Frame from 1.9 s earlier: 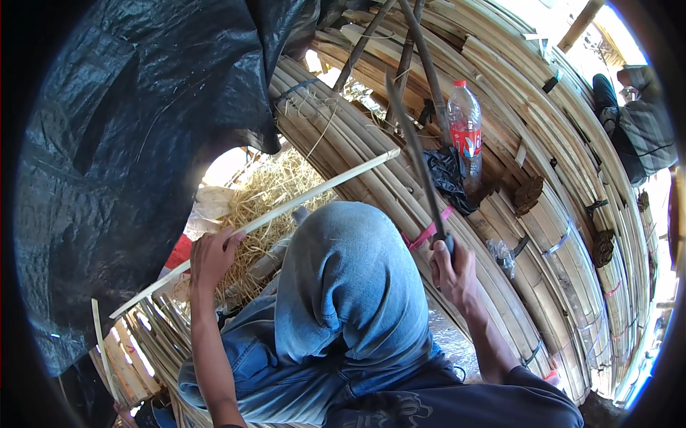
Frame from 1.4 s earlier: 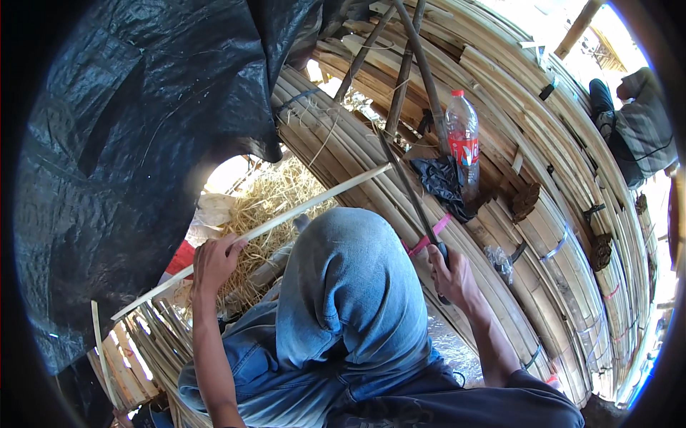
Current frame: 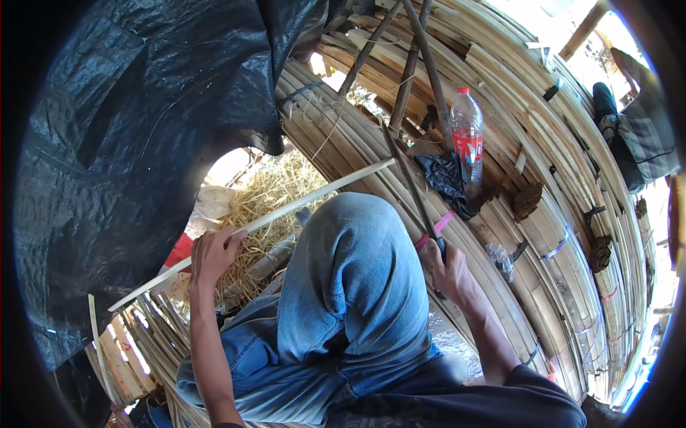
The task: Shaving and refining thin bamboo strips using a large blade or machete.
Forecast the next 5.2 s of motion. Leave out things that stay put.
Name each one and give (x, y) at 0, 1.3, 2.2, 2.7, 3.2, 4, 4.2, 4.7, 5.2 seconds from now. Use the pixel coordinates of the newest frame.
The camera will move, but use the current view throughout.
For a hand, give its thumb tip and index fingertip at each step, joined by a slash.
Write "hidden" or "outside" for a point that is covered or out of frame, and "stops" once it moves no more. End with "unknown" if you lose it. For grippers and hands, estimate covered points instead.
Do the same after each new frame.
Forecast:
black-handled machete: (415, 195) (429, 205) (419, 200) (417, 199) (426, 190) (448, 167) (428, 209) (426, 204) (446, 189)
right hand: (431, 241)/(434, 257) (453, 230)/(442, 256) (438, 241)/(438, 262) (439, 246)/(442, 258) (446, 244)/(440, 263) (456, 244)/(447, 258) (443, 249)/(448, 261) (451, 238)/(445, 266) (473, 221)/(459, 245)

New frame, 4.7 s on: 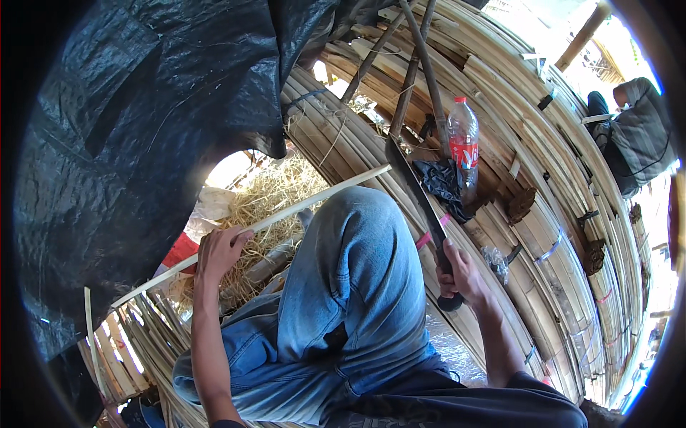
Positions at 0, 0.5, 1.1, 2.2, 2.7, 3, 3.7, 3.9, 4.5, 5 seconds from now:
long pale bamboo strip: (253, 229) (258, 229) (259, 229) (265, 232) (168, 237) (145, 263) (184, 252) (183, 262) (181, 320) (179, 304)
black-handled machete: (423, 207) (443, 192) (420, 204) (431, 201) (314, 145) (233, 84) (275, 91) (257, 105) (198, 182) (197, 172)
left hand: (250, 232)/(240, 236) (254, 234)/(247, 235) (254, 234)/(246, 234) (323, 219)/(318, 206) (177, 237)/(163, 241) (154, 254)/(143, 262) (191, 252)/(182, 255) (198, 251)/(187, 252) (227, 273)/(222, 277) (214, 248)/(211, 256)
right hand: (447, 239)/(441, 266) (468, 223)/(455, 245) (439, 244)/(437, 268) (446, 242)/(445, 268) (370, 208)/(374, 235) (257, 174)/(264, 184) (274, 137)/(273, 157) (260, 157)/(273, 176) (232, 231)/(243, 237) (235, 221)/(238, 194)

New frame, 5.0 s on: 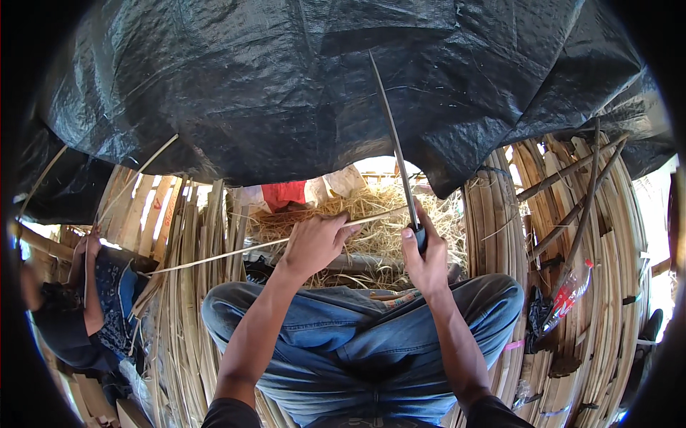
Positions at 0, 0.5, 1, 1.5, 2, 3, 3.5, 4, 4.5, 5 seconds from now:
long pale bamboo strip: (277, 242) (279, 235) (274, 244) (276, 253) (257, 269) (256, 297) (270, 328) (270, 326) (257, 302) (246, 267)
black-handled machete: (400, 160) (376, 173) (393, 171) (377, 184) (362, 201) (335, 224) (330, 232) (377, 211) (367, 180) (358, 190)
left hand: (357, 229)/(344, 230) (349, 219)/(344, 210) (363, 218)/(349, 219) (365, 226)/(350, 224) (358, 234)/(342, 236) (337, 252)/(324, 257) (330, 265)/(320, 272) (332, 264)/(321, 272) (327, 242)/(317, 239) (332, 217)/(317, 218)
right hand: (404, 228)/(414, 207) (392, 236)/(424, 203) (398, 229)/(396, 240) (392, 234)/(404, 240) (392, 241)/(401, 241) (376, 246)/(382, 247) (367, 246)/(370, 245) (370, 238)/(373, 246) (365, 243)/(377, 256) (363, 244)/(376, 256)

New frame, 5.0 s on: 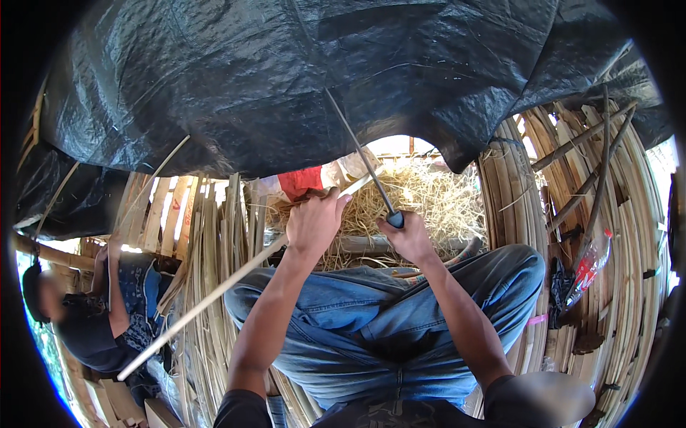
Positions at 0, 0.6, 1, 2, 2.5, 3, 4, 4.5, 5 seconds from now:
long pale bamboo strip: (266, 254) (271, 247) (284, 257) (282, 256) (279, 260) (278, 263) (263, 261) (290, 260) (282, 257)
black-handled machete: (370, 169) (423, 148) (357, 172) (358, 172) (367, 181) (367, 180) (371, 203) (371, 196) (374, 208)
left hand: (346, 198)/(332, 200) (340, 195)/(330, 198) (356, 206)/(343, 221) (353, 211)/(342, 196) (347, 211)/(340, 207) (350, 212)/(343, 206) (337, 203)/(333, 200) (341, 210)/(341, 209) (335, 205)/(333, 202)
right hand: (380, 222)/(394, 233) (414, 198)/(417, 210) (378, 217)/(392, 223) (371, 225)/(385, 235) (377, 231)/(383, 236) (383, 236)/(382, 236) (390, 248)/(391, 248) (390, 240)/(401, 249) (391, 241)/(401, 251)

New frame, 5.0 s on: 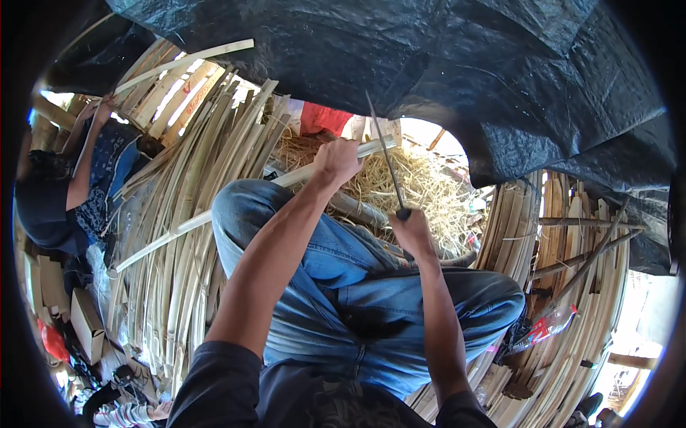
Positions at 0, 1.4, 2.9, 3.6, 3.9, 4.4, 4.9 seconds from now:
black-handled machete: (392, 177) (393, 155) (398, 173) (406, 160) (398, 154) (400, 164) (402, 166)
left hand: (355, 155)/(353, 152) (363, 156)/(355, 153) (361, 157)/(356, 153) (376, 171)/(369, 165) (374, 174)/(367, 169) (368, 175)/(365, 170) (367, 165)/(364, 162)
right hand: (393, 215)/(398, 229) (394, 198)/(399, 212) (395, 215)/(400, 231) (402, 199)/(403, 213) (397, 194)/(401, 200) (396, 203)/(398, 211) (400, 208)/(404, 220)

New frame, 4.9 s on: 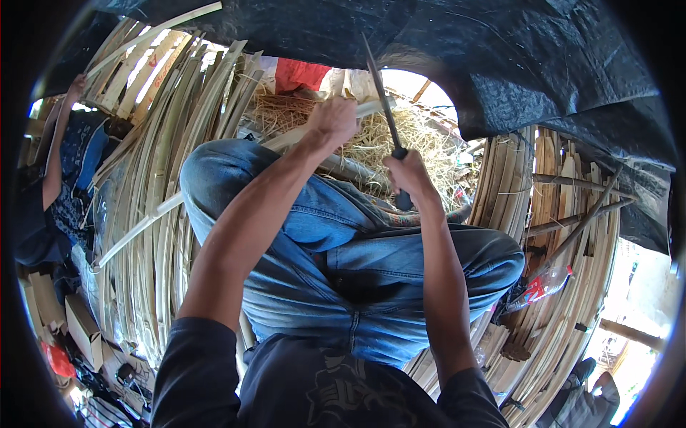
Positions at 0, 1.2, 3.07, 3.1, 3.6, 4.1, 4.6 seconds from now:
long pale bamboo strip: (266, 147) (270, 146) (273, 149) (272, 148) (168, 209) (201, 186) (203, 189)
black-handled machete: (389, 118) (387, 116) (386, 111) (387, 117) (348, 87) (402, 113) (394, 105)
left hand: (351, 118)/(347, 115) (353, 117)/(345, 122) (350, 124)/(347, 122) (348, 122)/(345, 121) (357, 129)/(361, 126) (360, 126)/(357, 126) (359, 126)/(356, 124)
right hand: (388, 162)/(393, 175) (390, 160)/(397, 169) (391, 157)/(397, 167) (393, 163)/(399, 173) (386, 145)/(391, 153) (404, 166)/(408, 170) (397, 154)/(402, 159)

